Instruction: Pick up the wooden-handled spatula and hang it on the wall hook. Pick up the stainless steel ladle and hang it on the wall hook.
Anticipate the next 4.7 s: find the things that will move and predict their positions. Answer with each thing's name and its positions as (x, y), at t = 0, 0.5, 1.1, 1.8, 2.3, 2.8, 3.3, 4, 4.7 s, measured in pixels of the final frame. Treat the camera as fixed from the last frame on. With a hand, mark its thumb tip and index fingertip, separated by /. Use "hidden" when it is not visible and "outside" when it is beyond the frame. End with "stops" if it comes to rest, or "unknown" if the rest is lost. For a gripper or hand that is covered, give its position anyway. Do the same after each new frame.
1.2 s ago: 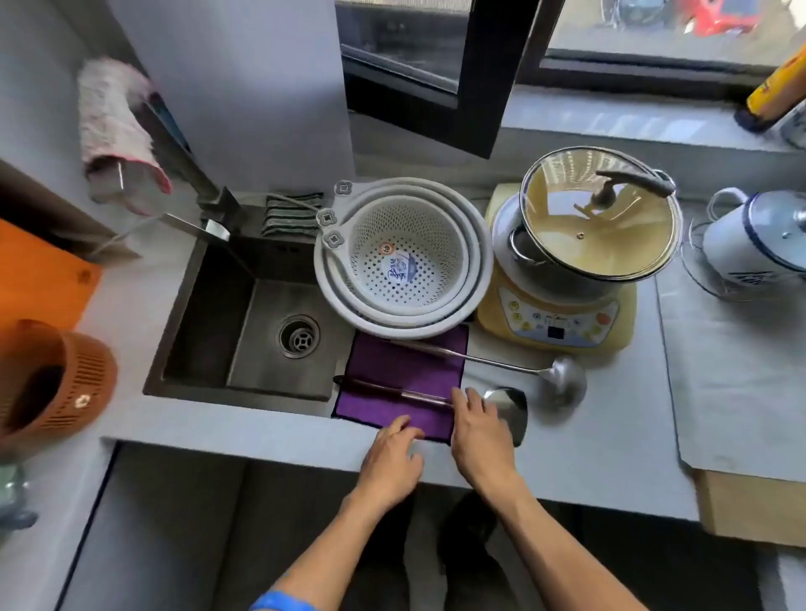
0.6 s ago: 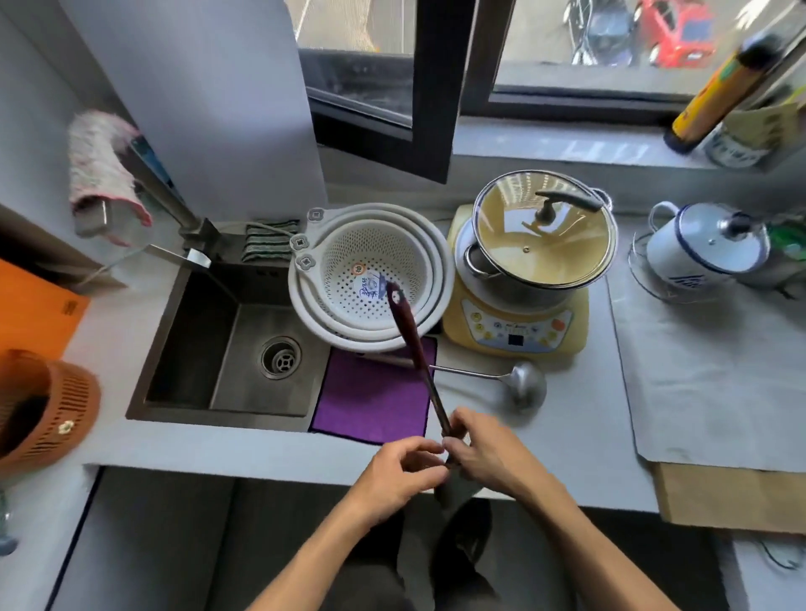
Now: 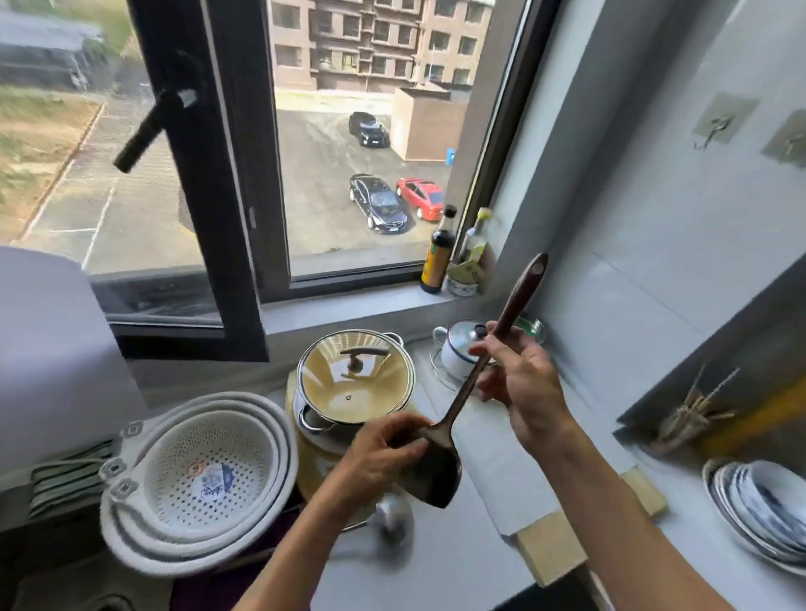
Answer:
steel spatula with dark red wooden handle: (471, 382) (624, 260) (649, 215) stops
stainless steel ladle: (330, 534) (330, 534) (330, 534) (330, 534) (330, 534) (330, 534) (330, 534) (401, 560) (581, 341)
left hand: (428, 447)/(438, 433) (604, 308)/(602, 303) (623, 247)/(628, 250) (638, 249)/(632, 254) (622, 252)/(627, 252) (566, 324)/(574, 309) (363, 553)/(357, 535) (368, 602)/(384, 587) (577, 391)/(566, 386)
right hand: (486, 336)/(482, 332) (647, 223)/(650, 229) (661, 178)/(665, 194) (658, 176)/(669, 191) (654, 216)/(657, 208) (596, 321)/(600, 314) (406, 507)/(394, 502) (432, 554)/(437, 556) (595, 318)/(582, 328)

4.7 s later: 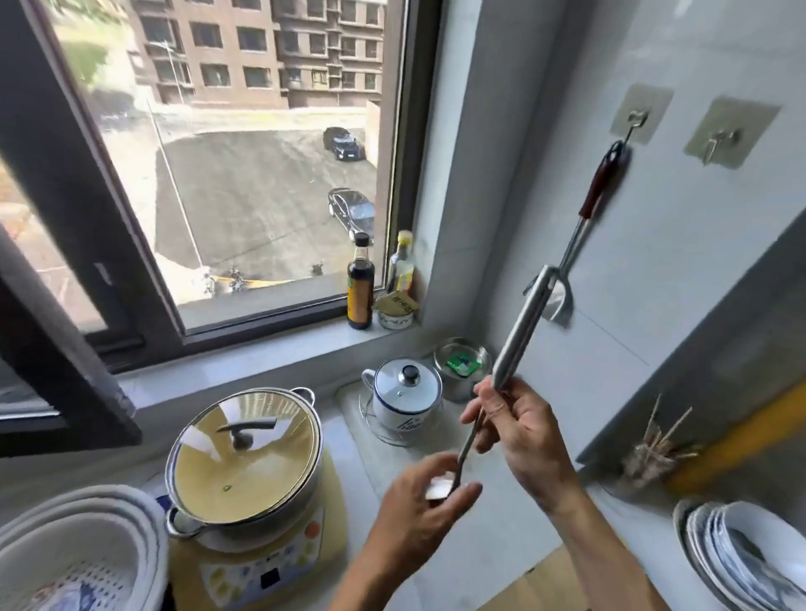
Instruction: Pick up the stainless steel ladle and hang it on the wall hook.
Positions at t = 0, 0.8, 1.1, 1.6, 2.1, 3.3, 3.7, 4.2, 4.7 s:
stainless steel ladle: (491, 397) (649, 249) (625, 265) (611, 263) (628, 266) (623, 266) (622, 279) (631, 278) (626, 274)
left hand: (481, 471)/(472, 460) (630, 308)/(628, 309) (620, 314)/(630, 314) (606, 309)/(612, 311) (613, 307)/(603, 307) (611, 309)/(598, 305) (615, 313)/(603, 308) (610, 301)/(610, 299) (573, 283)/(570, 246)
right hand: (489, 379)/(480, 389) (670, 209)/(665, 212) (692, 185)/(696, 183) (687, 180)/(708, 145) (668, 194)/(662, 199) (667, 186)/(652, 200) (658, 205)/(651, 223) (616, 298)/(609, 270) (625, 342)/(604, 299)

